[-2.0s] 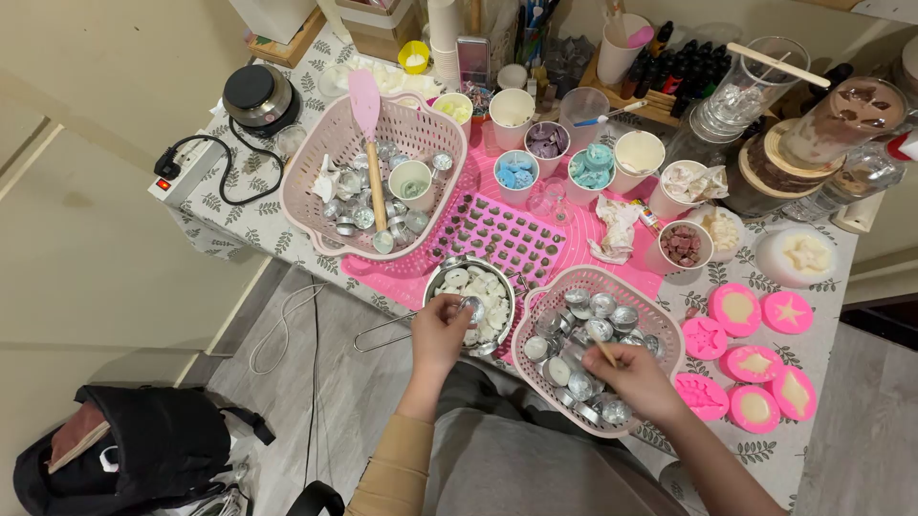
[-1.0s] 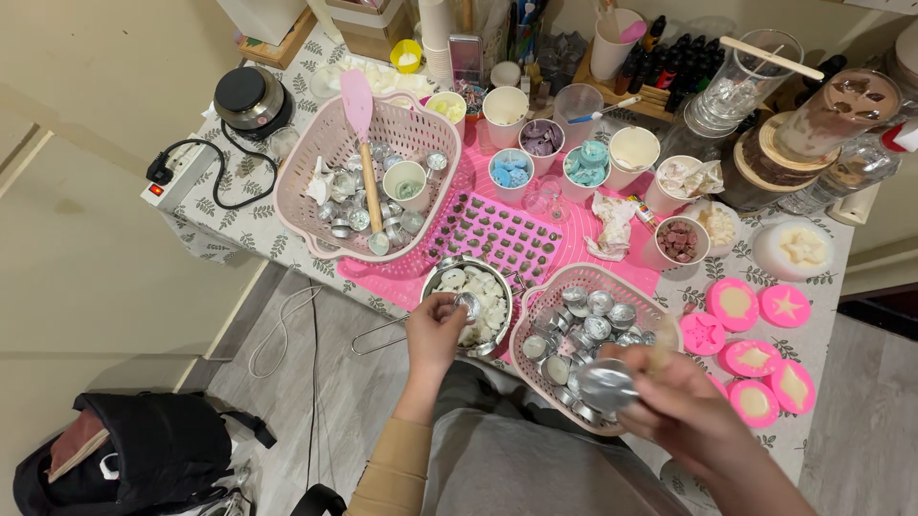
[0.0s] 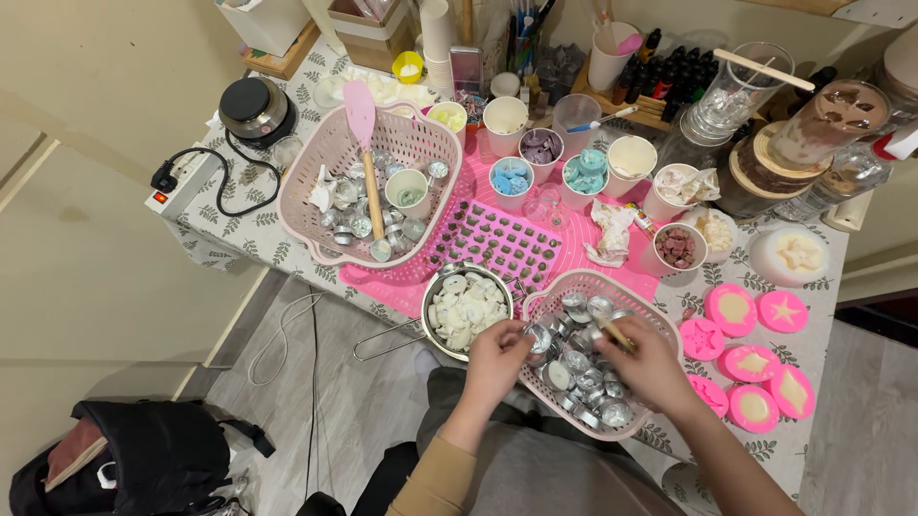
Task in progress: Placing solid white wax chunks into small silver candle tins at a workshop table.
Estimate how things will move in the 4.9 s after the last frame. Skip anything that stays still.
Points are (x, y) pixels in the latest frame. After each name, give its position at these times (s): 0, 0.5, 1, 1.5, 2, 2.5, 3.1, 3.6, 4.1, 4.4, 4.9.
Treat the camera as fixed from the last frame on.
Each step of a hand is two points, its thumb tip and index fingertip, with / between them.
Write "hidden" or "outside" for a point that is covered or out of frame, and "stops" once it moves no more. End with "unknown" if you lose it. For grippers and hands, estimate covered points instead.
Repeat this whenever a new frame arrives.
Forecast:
wooden craft stick: (614, 333) (661, 346) (665, 346) (600, 366) (593, 404) (613, 378) (595, 362) (632, 321) (575, 325) (570, 327) (543, 358)
empty silver candle tin: (536, 338) (538, 342) (541, 342) (529, 342) (530, 344) (526, 344) (515, 336) (553, 361) hidden hidden hidden
empty silver candle tin: (601, 310) (614, 359) (608, 364) hidden hidden hidden hidden hidden hidden hidden hidden
left hand: (531, 338)/(532, 331) (532, 340)/(533, 334) (532, 340)/(535, 331) (520, 341)/(523, 333) (521, 340)/(525, 334) (518, 342)/(521, 334) (503, 338)/(512, 331) (544, 370)/(544, 360) (552, 391)/(538, 388) (535, 365)/(527, 363) (536, 374)/(545, 311)
right hand: (598, 345)/(600, 337) (643, 352)/(624, 344) (640, 358)/(623, 349) (589, 378)/(592, 357) (587, 426)/(595, 407) (602, 386)/(605, 395) (583, 377)/(593, 369) (628, 331)/(626, 336) (586, 336)/(582, 321) (590, 336)/(587, 327) (548, 359)/(540, 339)

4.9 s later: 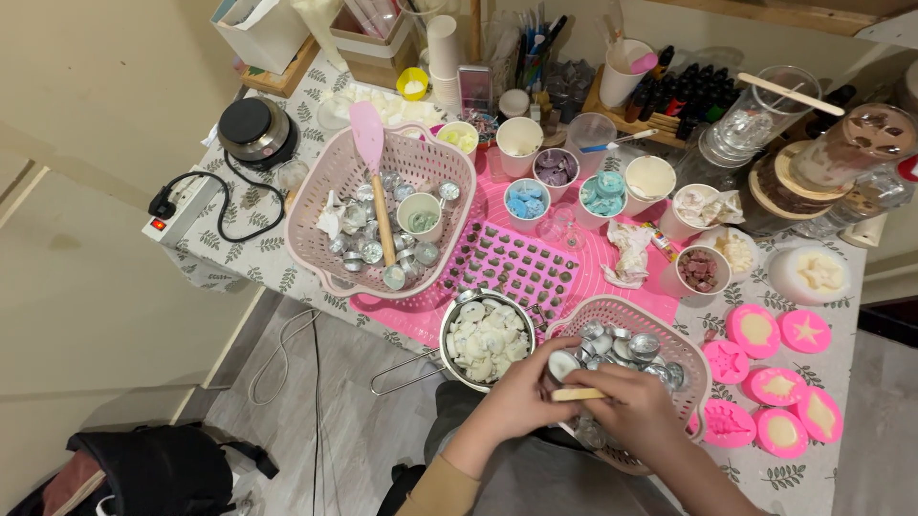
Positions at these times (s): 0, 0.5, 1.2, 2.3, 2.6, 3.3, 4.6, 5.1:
wooden craft stick: (578, 394) (518, 348) (508, 368) (501, 369) (500, 367) (502, 342) (497, 368) (498, 384)
silver candle tin with white wax: (564, 365) (478, 350) (481, 360) (484, 366) (483, 364) (476, 336) (484, 354) (487, 370)
left hand: (574, 414)/(580, 345) (504, 363)/(491, 337) (507, 365)/(483, 344) (491, 375)/(492, 359) (498, 376)/(493, 362) (488, 355)/(484, 324) (502, 377)/(494, 341) (506, 372)/(480, 353)
right hand: (582, 395)/(574, 374) (532, 364)/(531, 357) (522, 377)/(522, 398) (513, 372)/(520, 396) (509, 371)/(518, 398) (506, 347)/(511, 355) (512, 374)/(515, 387) (505, 383)/(511, 406)

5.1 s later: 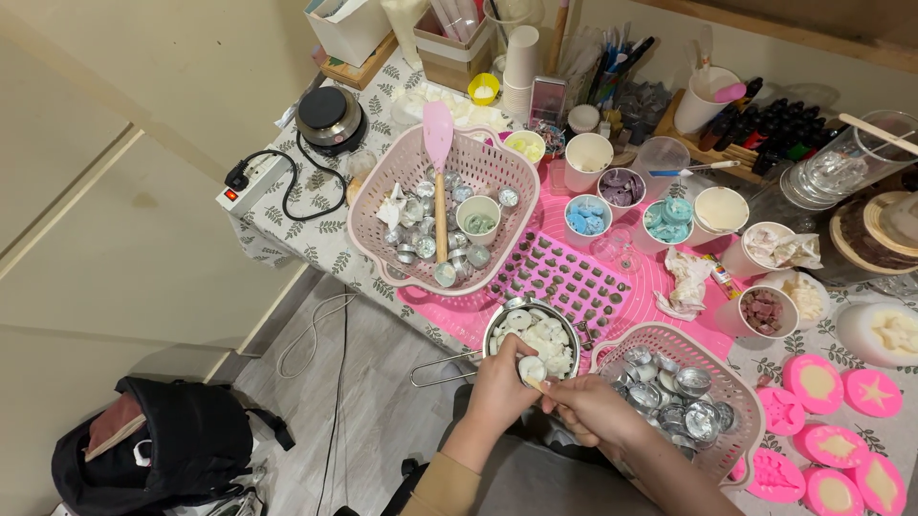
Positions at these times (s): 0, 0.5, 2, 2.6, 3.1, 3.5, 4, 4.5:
left hand: (551, 375)/(527, 352) (540, 397)/(554, 358) (538, 397)/(539, 362) (543, 394)/(544, 356) (526, 362)/(540, 355) (520, 359)/(538, 355) (517, 356)/(535, 353) (506, 355)/(527, 348)
right hand: (547, 386)/(551, 410) (552, 385)/(555, 409) (564, 389)/(565, 406) (555, 390)/(562, 402) (553, 389)/(556, 391) (548, 394)/(548, 393) (545, 396)/(547, 393) (542, 390)/(540, 394)

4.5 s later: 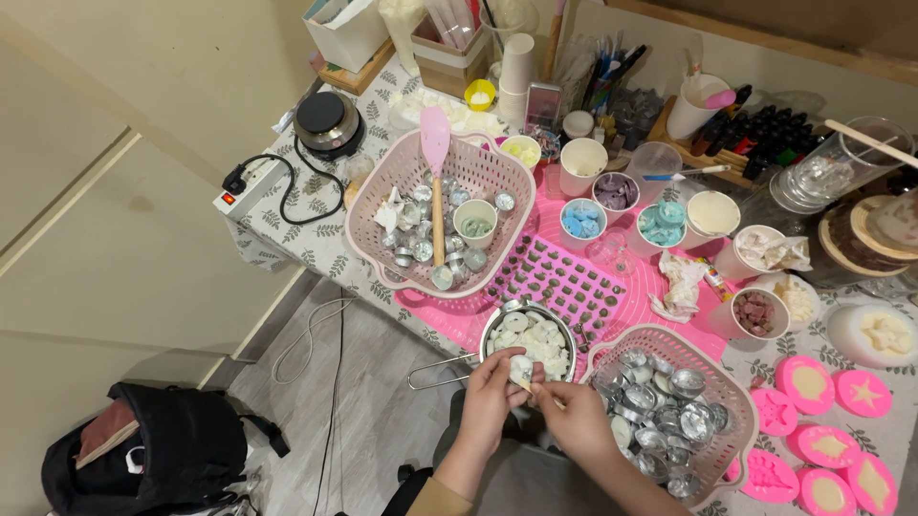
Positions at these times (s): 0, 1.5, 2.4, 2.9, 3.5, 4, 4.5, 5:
wooden craft stick: (528, 387) (538, 375) (540, 396) (534, 372) (533, 375) (538, 381) (545, 364) (544, 355)
left hand: (503, 358)/(524, 351) (521, 393)/(520, 357) (531, 406)/(537, 372) (524, 394)/(513, 362) (523, 392)/(513, 360) (526, 391)/(514, 362) (531, 400)/(532, 366) (537, 387)/(542, 362)
right hand: (538, 394)/(536, 397) (551, 382)/(551, 387) (540, 394)/(541, 398) (548, 382)/(540, 398) (544, 384)/(551, 387) (544, 384)/(550, 385) (532, 377)/(532, 374) (544, 369)/(545, 366)

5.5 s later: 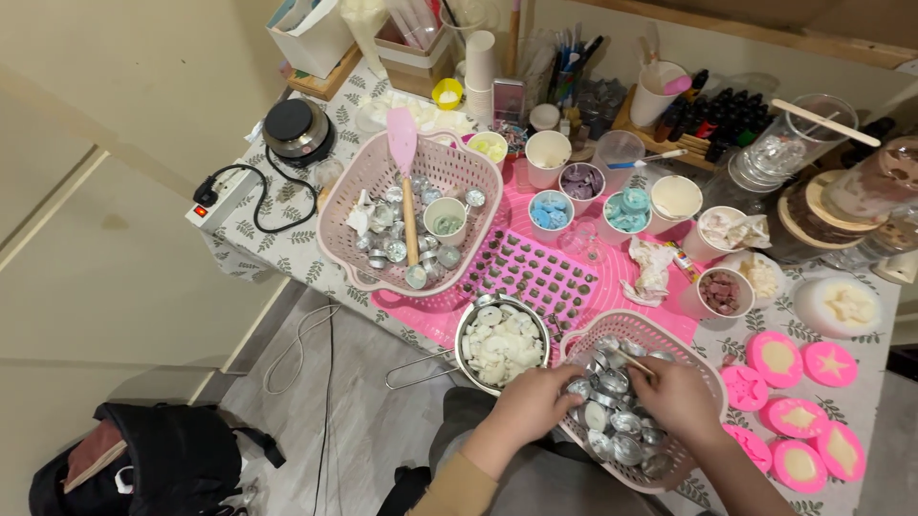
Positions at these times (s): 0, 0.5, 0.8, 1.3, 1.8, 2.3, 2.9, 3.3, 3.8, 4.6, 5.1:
wooden craft stick: (635, 363) (613, 362) (604, 366) (606, 360) (571, 382) (535, 356) (518, 377) (512, 374) (516, 381) stops
silver candle tin with white wax: hidden hidden hidden hidden (563, 367) (507, 354) (495, 367) (500, 375) stops
left hand: (580, 402)/(581, 375) (566, 403)/(577, 372) (565, 383)/(564, 364) (557, 386)/(561, 368) (576, 400)/(579, 352) (528, 371)/(517, 346) (514, 376)/(505, 360) (524, 380)/(507, 368) (509, 376)/(502, 361) (510, 377)/(501, 360) (513, 382)/(506, 369)
right hand: (632, 370)/(631, 362) (627, 373)/(621, 367) (628, 376)/(616, 368) (631, 375)/(624, 360) (584, 392)/(579, 376) (554, 372)/(557, 380) (530, 387)/(530, 404) (529, 378)/(524, 398) (533, 389)/(531, 407) stops

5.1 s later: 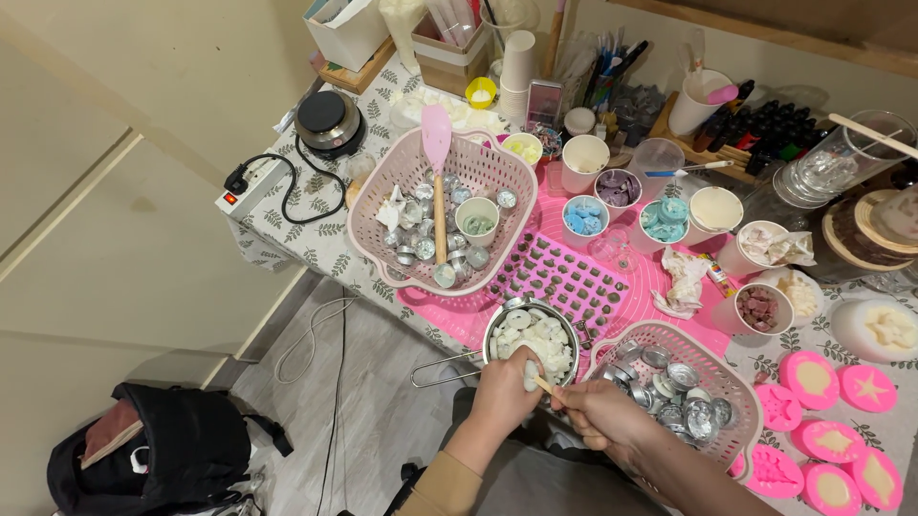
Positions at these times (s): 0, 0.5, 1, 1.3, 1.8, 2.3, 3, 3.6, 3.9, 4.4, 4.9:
wooden craft stick: (546, 386) (542, 385) (543, 378) (543, 378) (548, 373) (540, 378) (540, 377) (543, 362) (544, 353) (544, 370) (539, 374)
silver candle tin with white wax: (531, 374) (529, 381) (535, 384) (534, 383) (529, 361) (529, 363) (534, 372) (537, 366) (527, 352) (528, 357) (526, 364)
left hand: (541, 382)/(535, 370) (537, 392)/(534, 375) (543, 393)/(538, 372) (545, 397)/(542, 376) (545, 369)/(538, 351) (528, 375)/(528, 354) (544, 382)/(533, 363) (549, 371)/(540, 354) (545, 361)/(536, 341) (536, 368)/(533, 345) (532, 372)/(530, 352)
right hand: (558, 390)/(560, 407) (553, 395)/(557, 417) (557, 379)/(558, 404) (557, 385)/(559, 404) (562, 384)/(562, 407) (551, 387)/(572, 415) (547, 382)/(560, 416) (546, 367)/(560, 395) (554, 363)/(554, 387) (555, 377)/(568, 407) (549, 375)/(567, 403)

